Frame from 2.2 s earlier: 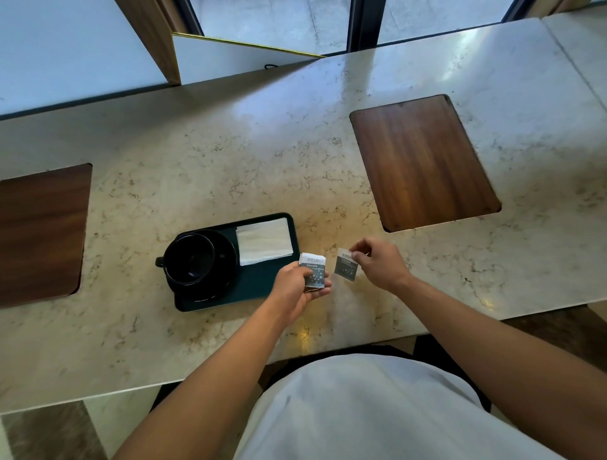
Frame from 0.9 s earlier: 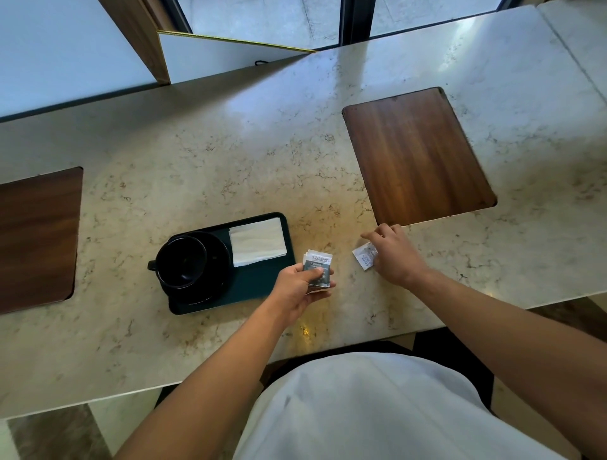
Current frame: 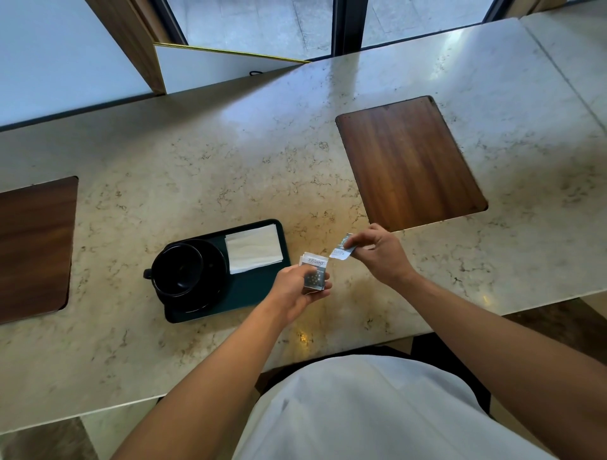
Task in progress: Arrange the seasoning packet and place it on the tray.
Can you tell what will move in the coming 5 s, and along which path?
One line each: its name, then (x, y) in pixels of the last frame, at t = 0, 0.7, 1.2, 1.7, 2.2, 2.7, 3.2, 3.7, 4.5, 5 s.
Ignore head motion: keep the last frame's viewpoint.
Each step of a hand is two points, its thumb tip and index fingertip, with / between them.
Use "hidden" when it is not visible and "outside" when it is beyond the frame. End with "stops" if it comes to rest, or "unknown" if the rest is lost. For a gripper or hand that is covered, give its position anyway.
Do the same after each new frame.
stack of grey and white seasoning packets: (314, 272) (285, 274) (232, 293) (209, 294) (205, 286) (208, 285) (216, 284) (215, 286) (214, 291) (202, 306)
single grey and white seasoning packet: (343, 248) (294, 261) hidden hidden hidden hidden hidden hidden hidden hidden
left hand: (313, 271)/(318, 269) (299, 274)/(310, 265) (263, 281)/(270, 272) (251, 282)/(255, 276) (246, 277)/(251, 273) (247, 281)/(251, 277) (252, 282)/(250, 283) (262, 293)/(252, 275) (258, 291)/(252, 276) (247, 295)/(246, 284)
right hand: (345, 250)/(344, 245) (298, 261)/(299, 258) (274, 267)/(278, 260) (272, 276)/(269, 277) (269, 269)/(271, 276) (275, 270)/(279, 284) (276, 269)/(282, 283) (266, 280)/(274, 270) stops

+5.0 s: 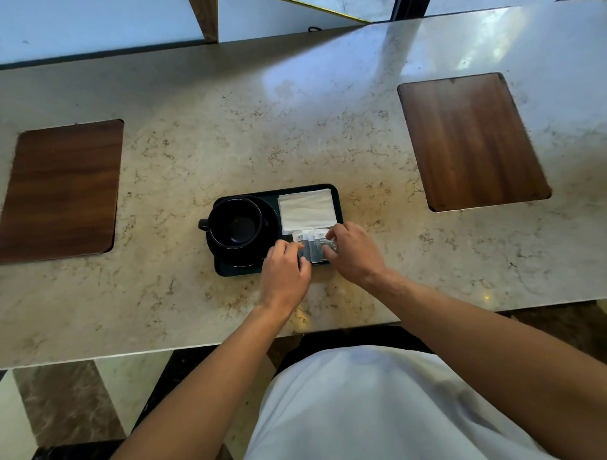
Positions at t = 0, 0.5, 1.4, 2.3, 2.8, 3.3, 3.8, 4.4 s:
left hand: (302, 256)/(300, 246) (283, 268)/(277, 257) (224, 247)/(225, 248) (206, 247)/(213, 237) (203, 226)/(209, 222) (201, 234)/(203, 230) (213, 241)/(211, 241) (211, 243)/(210, 240)
right hand: (323, 242)/(329, 233) (305, 240)/(301, 228) (243, 180)/(237, 187) (253, 192)/(250, 208) (269, 206)/(260, 215) (281, 221)/(288, 214) (278, 231)/(283, 227) (279, 231)/(284, 228)

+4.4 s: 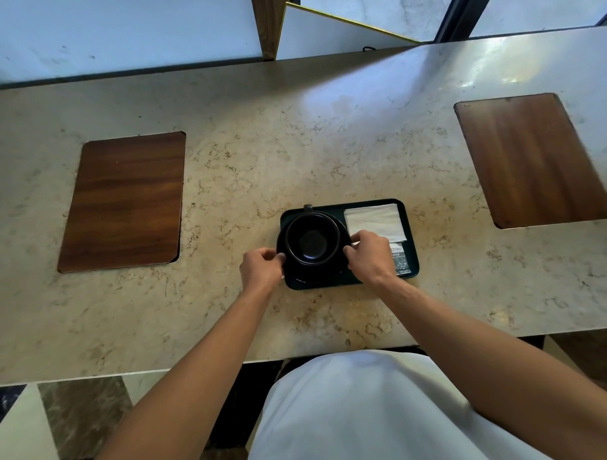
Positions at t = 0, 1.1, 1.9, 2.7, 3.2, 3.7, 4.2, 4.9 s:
stack of grey and white seasoning packets: (399, 260) (399, 260) (399, 260) (399, 260) (399, 260) (396, 257) (393, 258) (381, 260)
left hand: (280, 255)/(279, 252) (311, 199)/(307, 189) (363, 233)/(368, 216) (357, 232)/(364, 215) (379, 236)/(381, 224) (385, 265)/(385, 248) (377, 271)/(380, 253) (374, 273)/(370, 254)
right hand: (349, 245)/(351, 242) (391, 228)/(383, 219) (401, 235)/(392, 207) (396, 232)/(388, 205) (404, 228)/(399, 217) (391, 257)/(391, 247) (390, 257)/(393, 246) (374, 262)/(379, 245)

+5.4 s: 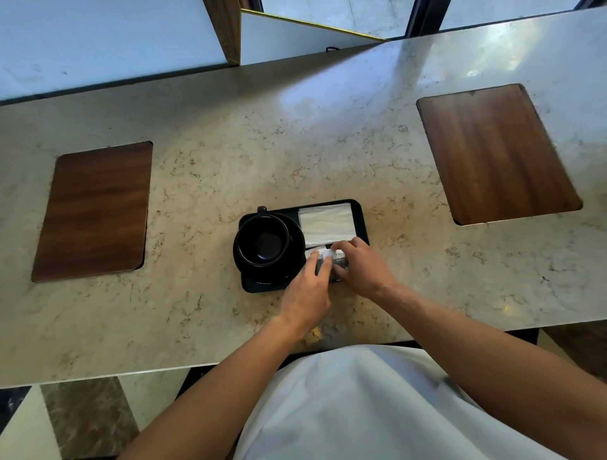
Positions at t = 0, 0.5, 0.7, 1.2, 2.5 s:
stack of grey and white seasoning packets: (328, 261) (327, 262) (328, 262) (326, 264) (341, 266)
left hand: (318, 285)/(325, 255) (315, 292)/(322, 272) (316, 291)/(321, 273) (313, 295)/(315, 285) (329, 270)/(329, 251)
right hand: (332, 264)/(334, 247) (339, 261)/(338, 245) (336, 261)/(337, 244) (335, 261)/(336, 246) (348, 246)/(344, 230)

